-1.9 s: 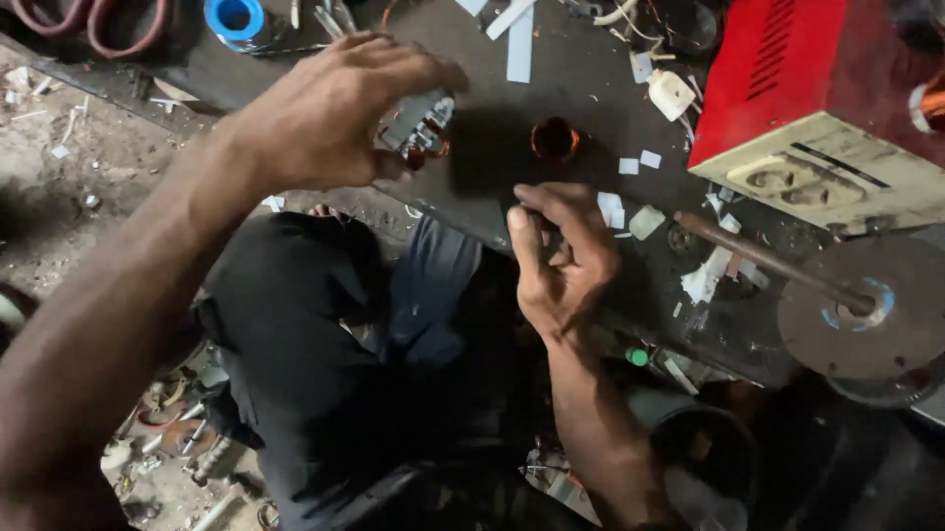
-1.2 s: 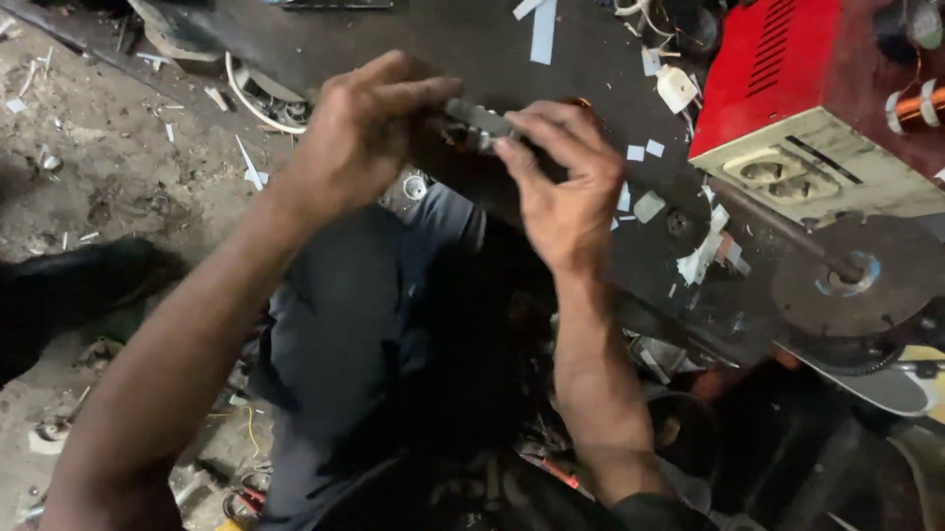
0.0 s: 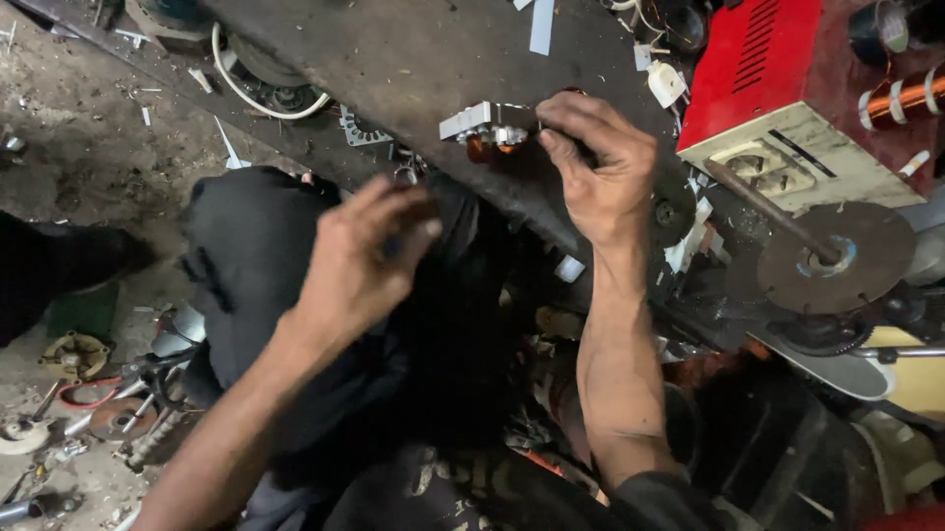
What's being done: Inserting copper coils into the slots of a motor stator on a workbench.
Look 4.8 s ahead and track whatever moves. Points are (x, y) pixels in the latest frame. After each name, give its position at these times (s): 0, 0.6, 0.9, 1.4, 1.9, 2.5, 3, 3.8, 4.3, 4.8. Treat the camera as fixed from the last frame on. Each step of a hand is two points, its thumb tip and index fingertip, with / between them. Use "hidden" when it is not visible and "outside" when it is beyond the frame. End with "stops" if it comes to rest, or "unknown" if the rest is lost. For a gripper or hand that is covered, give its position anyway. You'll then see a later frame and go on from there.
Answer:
motor stator with copper windings: (487, 127) (513, 122) (513, 123) (513, 124) (513, 126) (504, 123) (510, 125) (504, 118) (507, 117) (514, 120)
left hand: (425, 230)/(432, 200) (527, 95)/(497, 121) (532, 95)/(517, 114) (541, 109)/(513, 116) (538, 102)/(529, 119) (527, 84)/(516, 101) (532, 100)/(536, 93) (528, 61)/(498, 93) (529, 95)/(536, 77) (531, 92)/(514, 106)
right hand: (535, 136)/(542, 112) (559, 142)/(566, 112) (478, 183)/(497, 171) (477, 177)/(505, 179) (474, 169)/(497, 171) (469, 172)/(480, 158) (490, 158)/(495, 157) (461, 183)/(486, 150) (478, 163)/(494, 144) (488, 156)/(496, 140)

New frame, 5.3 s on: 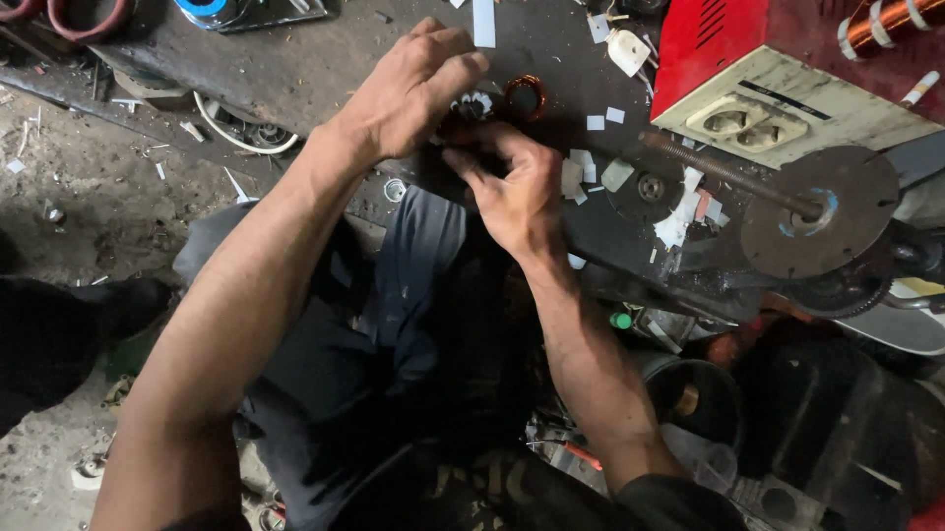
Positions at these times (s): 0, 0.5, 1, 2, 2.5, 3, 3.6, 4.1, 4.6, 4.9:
motor stator with copper windings: (465, 111) (462, 108) (478, 108) (459, 79) (454, 85) (448, 92) (456, 92) (456, 95) (465, 98) (463, 99)
left hand: (478, 87)/(482, 77) (473, 87)/(481, 75) (492, 89)/(481, 89) (467, 71)/(445, 37) (418, 141)/(436, 104) (422, 127)/(444, 98) (416, 127)/(434, 90) (434, 138)/(492, 92) (438, 129)/(437, 105) (430, 123)/(433, 106)
right hand: (450, 159)/(457, 141) (452, 161)/(455, 137) (453, 152)/(461, 137) (464, 128)/(504, 146) (451, 122)/(451, 148) (448, 132)/(436, 144) (436, 145)/(441, 139) (437, 150)/(441, 128) (453, 145)/(445, 126) (451, 151)/(454, 126)

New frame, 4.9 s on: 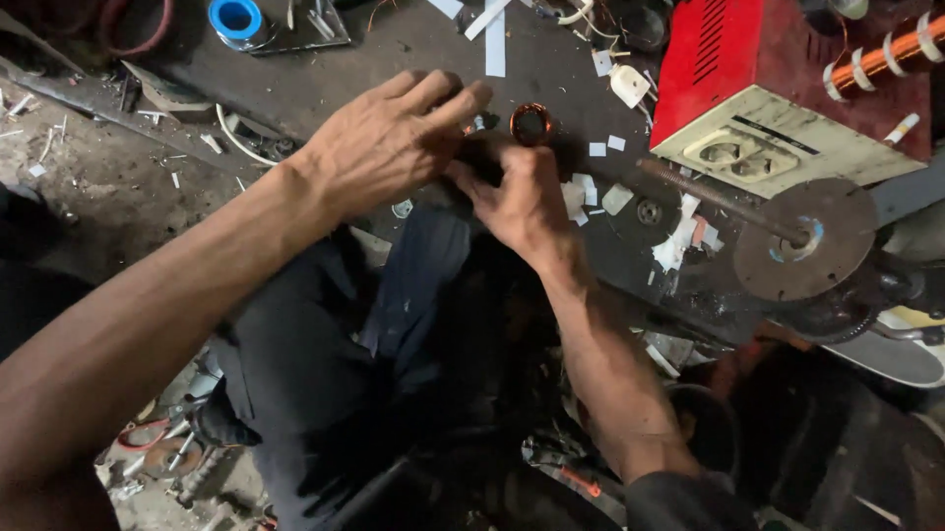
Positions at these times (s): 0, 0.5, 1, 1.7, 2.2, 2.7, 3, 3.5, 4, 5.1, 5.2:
motor stator with copper windings: (471, 124) (467, 116) (459, 132) (434, 121) (437, 128) (443, 106) (440, 111) (434, 112) (431, 108) (454, 131) hidden
left hand: (439, 144)/(443, 129) (446, 144)/(450, 133) (412, 181)/(462, 122) (436, 148)/(447, 63) (382, 151)/(466, 66) (420, 151)/(438, 77) (416, 150)/(440, 101) (416, 158)/(429, 127) (415, 141)/(420, 132) (480, 121)/(501, 107) (485, 90)/(461, 109)
right hand: (457, 170)/(461, 147) (458, 164)/(460, 140) (502, 141)/(471, 94) (529, 146)/(521, 119) (436, 168)/(443, 154) (435, 154)/(414, 120) (461, 126)/(400, 93) (478, 129)/(451, 138) (443, 117)/(452, 145) (489, 169)/(473, 109) (489, 175)/(516, 138)

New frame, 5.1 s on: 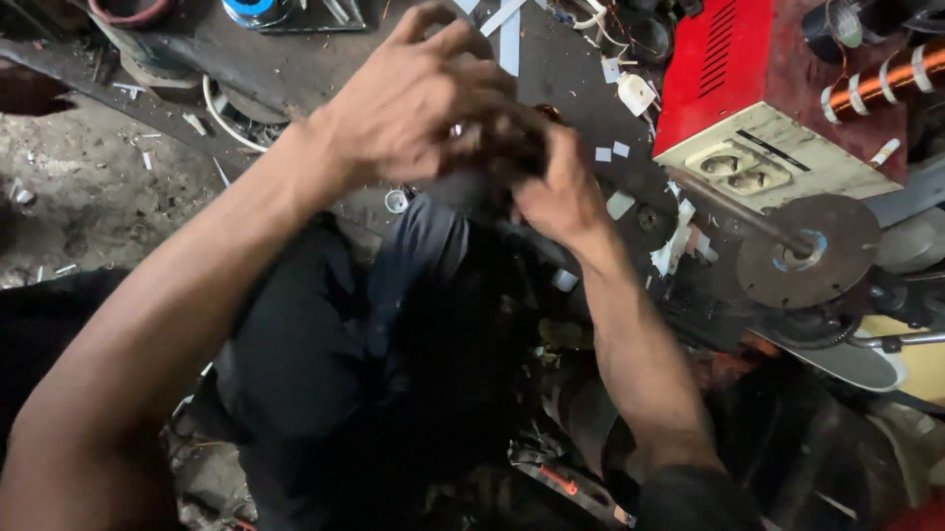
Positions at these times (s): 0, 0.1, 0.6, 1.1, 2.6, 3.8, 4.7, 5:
motor stator with copper windings: (470, 133) hidden hidden hidden (443, 112) (458, 119) stops
left hand: (501, 126)/(519, 113) (507, 95)/(477, 111) (515, 78)/(457, 116) (510, 86)/(451, 127) (465, 89)/(455, 83) (471, 72)/(474, 84) (468, 80)/(471, 75) (472, 83)/(461, 94)
right hand: (500, 172)/(487, 112) (498, 178)/(527, 143) (489, 187)/(484, 170) (485, 163)/(493, 149) (454, 166)/(473, 159) (466, 155)/(467, 141) (481, 164)/(500, 170) (468, 154)/(502, 165)

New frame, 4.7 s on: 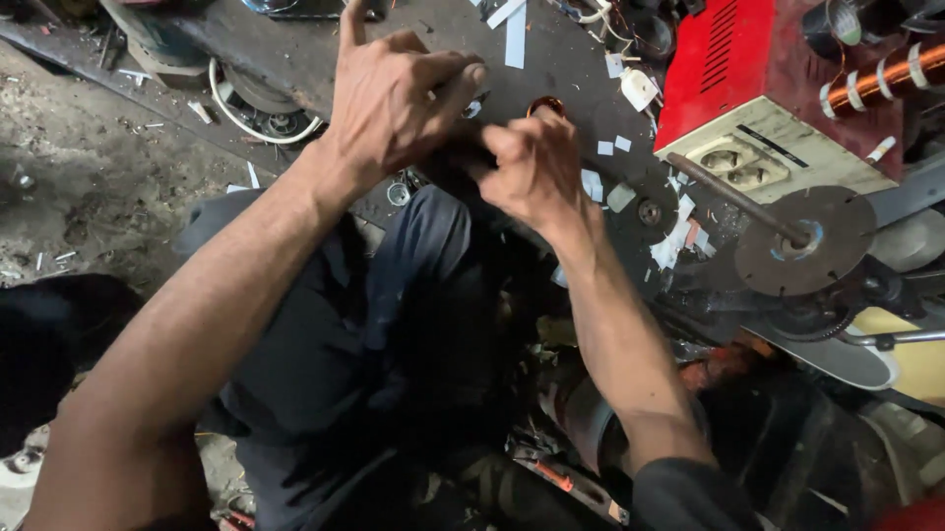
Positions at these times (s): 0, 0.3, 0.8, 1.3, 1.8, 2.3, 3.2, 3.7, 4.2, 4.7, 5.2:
thin flat stick tool: hidden hidden hidden hidden (479, 343) (583, 307) (529, 151) (508, 164) (545, 163) (498, 202) (507, 198)
left hand: (476, 70)/(478, 65) (479, 74)/(468, 84) (485, 66)/(482, 35) (465, 62)/(464, 13) (469, 226)/(495, 210) (504, 305)/(491, 310) (445, 89)/(443, 9) (449, 91)/(436, 30) (459, 95)/(438, 43) (463, 96)/(449, 41) (460, 92)/(453, 25)
right hand: (486, 157)/(505, 164) (474, 146)/(507, 158) (476, 403)/(476, 395) (450, 381)/(457, 356) (484, 353)/(477, 340) (544, 305)/(533, 289) (492, 143)/(489, 121) (477, 149)/(480, 121) (508, 140)/(509, 125) (480, 164)/(477, 152) (491, 161)/(491, 166)

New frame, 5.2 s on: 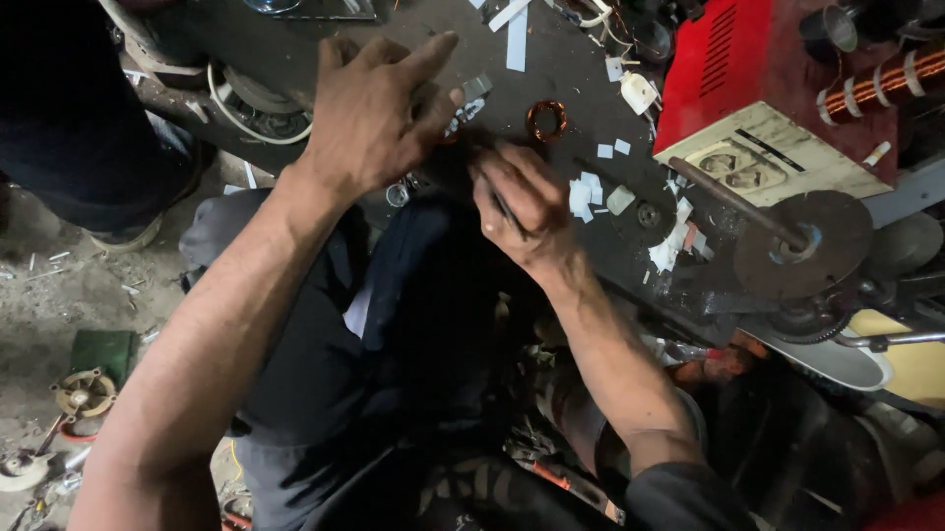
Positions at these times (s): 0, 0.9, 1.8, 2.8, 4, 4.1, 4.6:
thin flat stick tool: (499, 199) (515, 165) (521, 171) (515, 185) (509, 171) stops
left hand: (452, 96)/(445, 32) (451, 95)/(440, 37) (449, 94)/(443, 41) (443, 102)/(437, 48) (448, 101)/(439, 64) (449, 105)/(441, 63) (439, 92)/(410, 103)
right hand: (483, 163)/(483, 168) (487, 148)/(489, 131) (484, 150)/(485, 134) (481, 161)/(481, 144) (482, 153)/(477, 130) stops

